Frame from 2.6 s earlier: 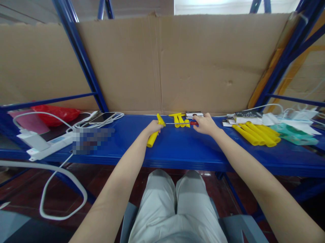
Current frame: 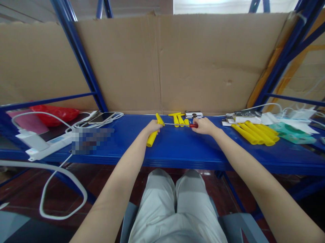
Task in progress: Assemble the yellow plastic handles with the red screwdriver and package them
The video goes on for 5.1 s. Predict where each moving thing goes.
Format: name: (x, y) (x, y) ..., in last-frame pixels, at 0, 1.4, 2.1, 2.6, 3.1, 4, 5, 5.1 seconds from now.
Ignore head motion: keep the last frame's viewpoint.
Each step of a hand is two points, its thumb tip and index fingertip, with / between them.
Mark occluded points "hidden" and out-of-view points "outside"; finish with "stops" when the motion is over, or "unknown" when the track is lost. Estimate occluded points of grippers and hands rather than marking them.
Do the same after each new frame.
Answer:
yellow plastic T-shaped handle: (154, 132) (154, 132) (154, 132) (154, 132) (154, 133) (155, 132) (168, 135) (168, 135)
left hand: (161, 127)/(163, 127) (161, 128)/(163, 127) (161, 128)/(163, 127) (161, 127)/(163, 127) (161, 128)/(163, 127) (163, 127)/(165, 126) (178, 129)/(180, 129) (178, 130)/(180, 129)
right hand: (193, 127)/(193, 125) (193, 127)/(194, 127) (194, 128)/(194, 126) (194, 126)/(194, 124) (195, 125)/(194, 122) (189, 133)/(190, 131) (184, 126)/(183, 126) (184, 125)/(183, 126)

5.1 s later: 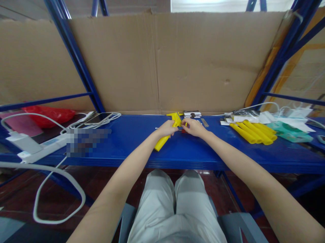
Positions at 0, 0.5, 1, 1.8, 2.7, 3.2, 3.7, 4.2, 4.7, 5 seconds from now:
yellow plastic T-shaped handle: (166, 136) (166, 136) (162, 135) (162, 135) (157, 126) (154, 121) (155, 128) (152, 128) stops
red screwdriver: (180, 130) (180, 130) (180, 130) (180, 130) (180, 130) (180, 130) (180, 130) (181, 130) (183, 121) (183, 121)
left hand: (176, 130)/(178, 129) (176, 130)/(178, 129) (170, 127)/(172, 126) (171, 128)/(173, 126) unknown
right hand: (182, 125)/(181, 126) (182, 125)/(181, 126) (199, 115)/(198, 116) (202, 122)/(201, 124) (203, 121)/(201, 121) (195, 124)/(190, 126) (189, 123)/(189, 125) (185, 133)/(186, 132) (189, 126)/(190, 124) (188, 124)/(189, 124)

